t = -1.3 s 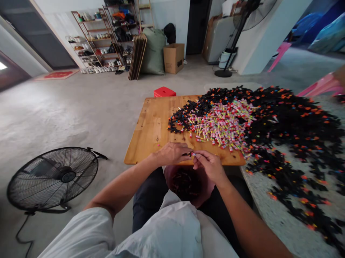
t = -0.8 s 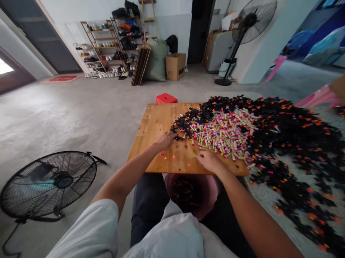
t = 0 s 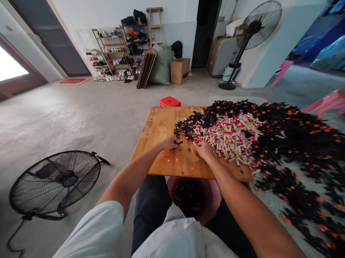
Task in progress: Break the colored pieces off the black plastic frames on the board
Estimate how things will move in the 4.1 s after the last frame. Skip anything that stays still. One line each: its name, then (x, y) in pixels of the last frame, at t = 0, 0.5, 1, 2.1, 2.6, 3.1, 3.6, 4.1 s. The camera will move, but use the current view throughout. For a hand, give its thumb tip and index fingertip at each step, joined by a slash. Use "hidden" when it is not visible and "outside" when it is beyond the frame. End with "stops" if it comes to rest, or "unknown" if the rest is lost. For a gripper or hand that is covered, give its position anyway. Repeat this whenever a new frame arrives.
black plastic frame: (178, 142) (186, 150) (189, 150) (188, 168) hidden hidden hidden hidden
black plastic frame: hidden hidden hidden hidden (177, 135) (176, 143) (188, 156) (194, 156)
small pink and white tube: hidden (194, 150) (198, 150) (197, 162) hidden hidden hidden hidden
small pink and white tube: hidden hidden hidden hidden hidden (201, 160) (195, 154) (199, 152)
left hand: (181, 149)/(178, 146) (188, 155)/(192, 153) (193, 152)/(193, 156) (193, 164)/(194, 164) (177, 137)/(180, 133) (177, 148)/(178, 146) (186, 156)/(191, 152) (192, 160)/(197, 157)
right hand: (194, 146)/(195, 148) (196, 149)/(196, 149) (197, 149)/(196, 150) (197, 159)/(199, 163) (204, 157)/(204, 158) (203, 160)/(202, 161) (195, 154)/(195, 155) (198, 151)/(199, 153)

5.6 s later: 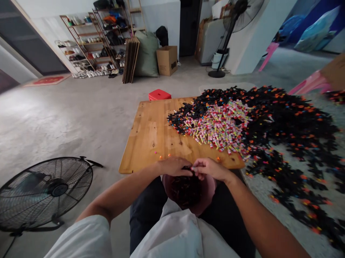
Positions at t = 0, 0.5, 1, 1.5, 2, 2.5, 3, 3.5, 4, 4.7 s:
black plastic frame: hidden hidden (172, 135) (176, 138) (179, 137) (179, 139) (177, 138) (182, 180) hidden hidden
left hand: (192, 173)/(191, 170) (182, 135)/(186, 129) (174, 130)/(175, 132) (175, 131)/(179, 131) unknown
right hand: (193, 170)/(193, 171) (198, 143)/(198, 142) (198, 139)/(199, 138) (186, 144)/(186, 145) (186, 147)/(185, 146) (187, 147)/(186, 146) (190, 146)/(190, 145) (202, 166)/(203, 169) (196, 132)/(196, 131) (190, 141)/(188, 140)

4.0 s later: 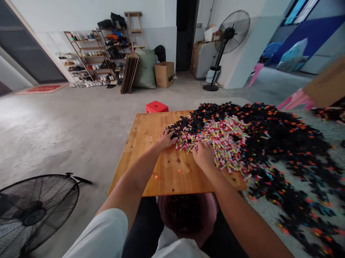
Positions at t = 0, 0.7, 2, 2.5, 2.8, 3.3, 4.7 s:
black plastic frame: hidden (178, 148) (181, 154) (181, 156) (181, 158) (179, 160) (185, 193)
small pink and white tube: hidden hidden (193, 165) (193, 165) (193, 166) (190, 168) (201, 192)
left hand: (179, 135)/(176, 131) (179, 154)/(178, 147) (188, 158)/(185, 157) (188, 159)/(184, 158) (187, 160)/(184, 160) (186, 161)/(183, 162) (178, 196)/(183, 190)
right hand: (195, 149)/(195, 147) (189, 159)/(187, 157) (196, 168)/(193, 164) (196, 167)/(192, 167) (195, 167)/(191, 166) (193, 169)/(190, 168) (204, 189)/(202, 190)

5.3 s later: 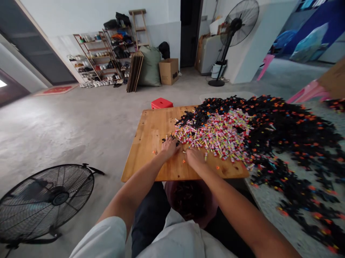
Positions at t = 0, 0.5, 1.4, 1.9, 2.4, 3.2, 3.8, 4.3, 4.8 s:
black plastic frame: (177, 143) (183, 151) (185, 156) (188, 160) hidden hidden hidden hidden hidden
black plastic frame: hidden hidden hidden hidden (173, 142) (178, 140) (189, 150) (189, 152) (187, 155)
small pink and white tube: (184, 151) (192, 150) (193, 153) (195, 161) hidden hidden hidden hidden hidden
left hand: (180, 146)/(179, 145) (184, 155)/(188, 153) (188, 160)/(187, 161) (193, 168)/(194, 168) (172, 142)/(175, 140) (180, 146)/(182, 142) (196, 153)/(198, 154) (196, 156)/(199, 157) (195, 160)/(194, 162)
right hand: (187, 154)/(186, 155) (193, 148)/(193, 148) (195, 153)/(190, 153) (198, 162)/(194, 164) (200, 158)/(199, 160) (196, 150)/(194, 150) (200, 151)/(198, 152) (200, 150)/(199, 154) (197, 151)/(197, 155)

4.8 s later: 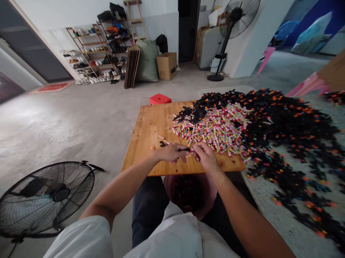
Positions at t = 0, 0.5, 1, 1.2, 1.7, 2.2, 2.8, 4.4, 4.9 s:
black plastic frame: (184, 150) (180, 163) hidden hidden hidden hidden hidden hidden hidden
black plastic frame: (163, 144) (163, 144) (168, 150) (167, 150) (160, 140) (174, 140) (176, 141) (186, 157) hidden
small pink and white tube: hidden hidden (193, 154) (192, 153) (191, 150) (183, 151) (186, 152) (199, 162) hidden
left hand: (191, 154)/(191, 156) (190, 155)/(191, 164) (174, 151)/(176, 152) (165, 151)/(170, 149) (164, 141)/(166, 138) (171, 138)/(175, 132) (173, 139)/(176, 131) (175, 149)/(179, 139) (186, 113)/(184, 113)
right hand: (193, 145)/(194, 149) (193, 152)/(193, 156) (192, 172)/(193, 176) (194, 155)/(192, 155) (190, 152)/(189, 152) (183, 152)/(182, 151) (188, 152)/(186, 156) (198, 157)/(198, 161) (197, 166)/(195, 170)

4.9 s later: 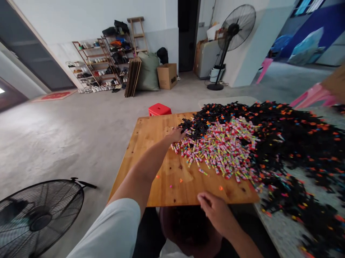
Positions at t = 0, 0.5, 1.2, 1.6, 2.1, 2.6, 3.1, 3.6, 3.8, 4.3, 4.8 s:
black plastic frame: (183, 129) (183, 141) (184, 172) (183, 174) (179, 189) (174, 200) (179, 202) hidden hidden hidden hidden
black plastic frame: hidden hidden hidden hidden hidden hidden hidden (176, 130) (172, 137) (161, 152) (170, 166)
small pink and white tube: (203, 172) (199, 166) (193, 176) (194, 177) (191, 188) (190, 191) (192, 198) hidden hidden hidden hidden
small pink and white tube: hidden hidden hidden hidden hidden hidden hidden hidden hidden (188, 163) (182, 177)
right hand: (200, 196)/(197, 201) (199, 169)/(197, 169) (194, 177)/(191, 173) (194, 177)/(194, 180) (193, 181)/(194, 187) (193, 188)/(191, 191) (196, 194)/(195, 200) (194, 205)/(192, 212) (194, 168)/(192, 174) (187, 165)/(188, 167) (183, 180)/(183, 178)

